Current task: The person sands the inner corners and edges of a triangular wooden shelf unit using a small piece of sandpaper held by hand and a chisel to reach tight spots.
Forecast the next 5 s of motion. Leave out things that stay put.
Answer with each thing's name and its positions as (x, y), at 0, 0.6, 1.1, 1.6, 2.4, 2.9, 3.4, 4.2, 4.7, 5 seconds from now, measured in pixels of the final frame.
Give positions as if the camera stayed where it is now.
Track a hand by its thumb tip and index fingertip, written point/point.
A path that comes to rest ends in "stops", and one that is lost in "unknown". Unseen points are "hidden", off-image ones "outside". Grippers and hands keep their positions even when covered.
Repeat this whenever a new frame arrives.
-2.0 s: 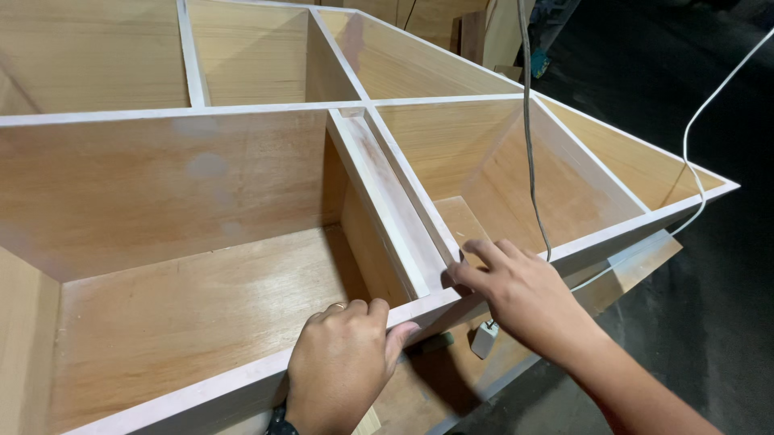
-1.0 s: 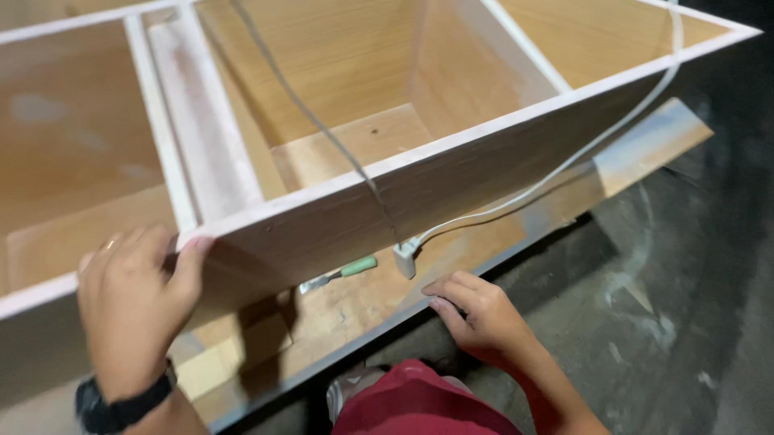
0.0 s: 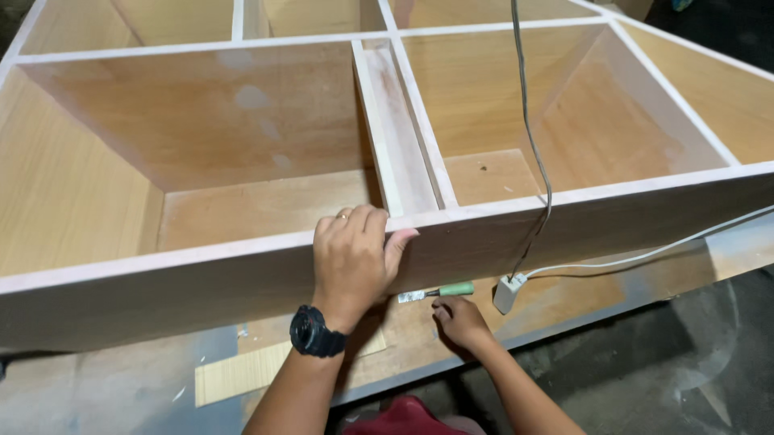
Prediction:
green-handled chisel: (437, 291) (431, 303) (477, 341) (336, 216) (304, 103) (312, 126) (328, 160) (323, 140) (308, 134) (329, 155)
left hand: (416, 233)/(385, 223) (416, 226)/(376, 202) (370, 212)/(362, 197) (260, 200)/(293, 157) (306, 83)/(312, 79) (321, 116)/(321, 98) (340, 148)/(338, 139) (326, 122)/(322, 123) (322, 129)/(318, 111) (345, 162)/(345, 129)
right hand: (438, 309)/(434, 302) (433, 304)/(436, 297) (478, 350)/(482, 318) (348, 237)/(364, 175) (346, 165)/(347, 153) (417, 159)/(420, 143) (425, 164)/(424, 151) (416, 167)/(410, 158) (411, 171)/(408, 159) (361, 187)/(360, 165)

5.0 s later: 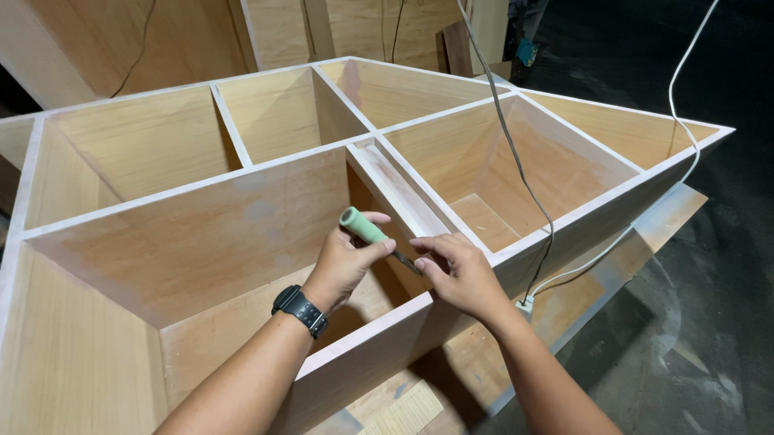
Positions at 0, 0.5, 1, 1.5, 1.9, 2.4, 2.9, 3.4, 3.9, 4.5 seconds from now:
green-handled chisel: (385, 244) (469, 287) (530, 347) (483, 370) (469, 376) (530, 303) (488, 237) (485, 248) (494, 260) (481, 264)
left hand: (395, 246)/(382, 219) (451, 304)/(475, 261) (456, 309)/(440, 297) (462, 294)/(434, 300) (450, 311)/(418, 316) (447, 311)/(417, 312) (442, 326)/(429, 321) (423, 330)/(432, 318) (436, 343)/(454, 330) (445, 354)/(448, 314)
right hand: (420, 263)/(412, 245) (442, 272)/(433, 261) (509, 318)/(504, 311) (492, 370)/(478, 359) (478, 375)/(467, 369) (513, 327)/(502, 325) (464, 254)/(468, 237) (466, 263)/(474, 239) (476, 268)/(502, 249) (458, 269)/(484, 256)

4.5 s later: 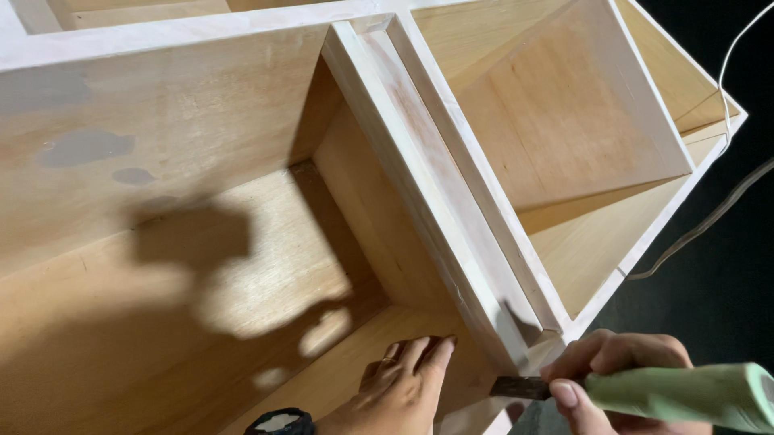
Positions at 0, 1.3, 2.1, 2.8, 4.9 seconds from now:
green-handled chisel: (599, 390) (597, 399) (559, 379) stops
left hand: (458, 425)/(448, 339) (442, 400)/(446, 351) (445, 434)/(437, 358) outside/(454, 351) (409, 418)/(418, 397)
right hand: (547, 376)/(597, 366) (544, 390)/(590, 376) (517, 391)/(530, 361) (509, 392)/(523, 362) (511, 369)/(550, 358)

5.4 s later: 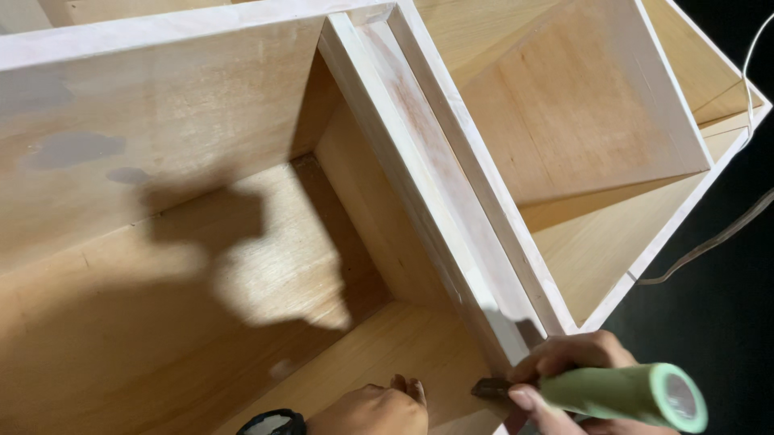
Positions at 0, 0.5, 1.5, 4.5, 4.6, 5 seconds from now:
green-handled chisel: (554, 390) (555, 388) (686, 411) hidden hidden (267, 281)
left hand: (405, 422)/(415, 395) (400, 424)/(417, 378) outside outside outside outside
right hand: (509, 390)/(548, 373) (513, 393)/(542, 367) (669, 405)/(690, 379) unknown

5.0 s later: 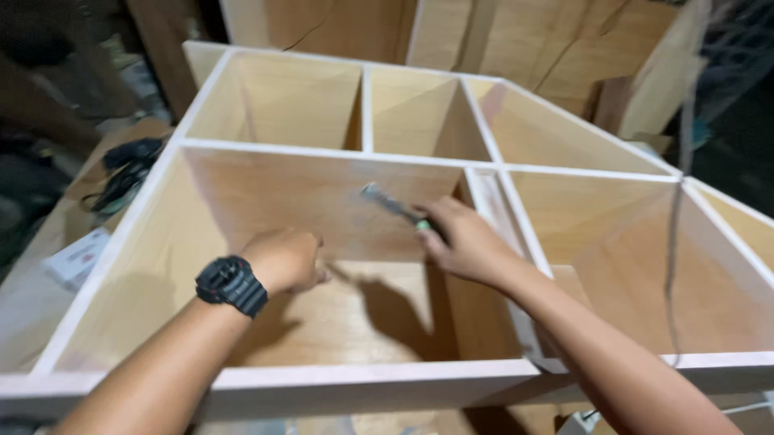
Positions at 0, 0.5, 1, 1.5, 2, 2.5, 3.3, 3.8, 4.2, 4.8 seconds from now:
green-handled chisel: (415, 220) (399, 207) (386, 206) (392, 207) (389, 206) (381, 208) (376, 196) (378, 197) (378, 199) (384, 196)
left hand: (330, 276)/(311, 260) (350, 276)/(337, 270) (354, 278)/(341, 271) (354, 282)/(339, 275) (355, 286)/(340, 277) (356, 288)/(341, 280) (359, 289)/(342, 281) (359, 291)/(343, 280) (358, 291)/(343, 281) (360, 293)/(349, 276)
right hand: (429, 236)/(415, 210) (425, 215)/(407, 209) (412, 214)/(388, 206) (414, 217)/(394, 206) (411, 219)/(392, 208) (408, 221)/(387, 208) (401, 216)/(380, 198) (402, 214)/(382, 198) (402, 216)/(384, 200) (406, 210)/(386, 199)

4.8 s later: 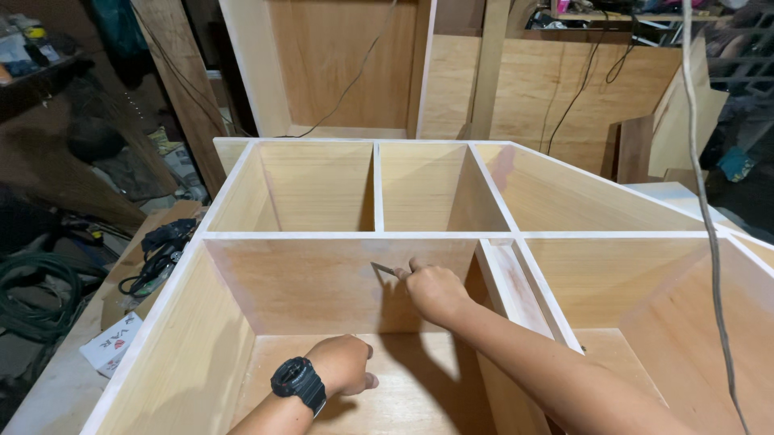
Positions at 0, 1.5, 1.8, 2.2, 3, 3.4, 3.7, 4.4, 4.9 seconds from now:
green-handled chisel: (395, 273) (385, 272) (401, 260) (399, 261) (395, 261) (391, 260) (395, 260) (393, 257) (390, 271)
right hand: (419, 287)/(398, 276) (410, 283)/(388, 274) (432, 281)/(403, 256) (428, 280)/(403, 257) (422, 280)/(399, 256) (416, 279)/(396, 257) (420, 281)/(400, 255) (415, 277)/(394, 255) (396, 282)/(385, 266)

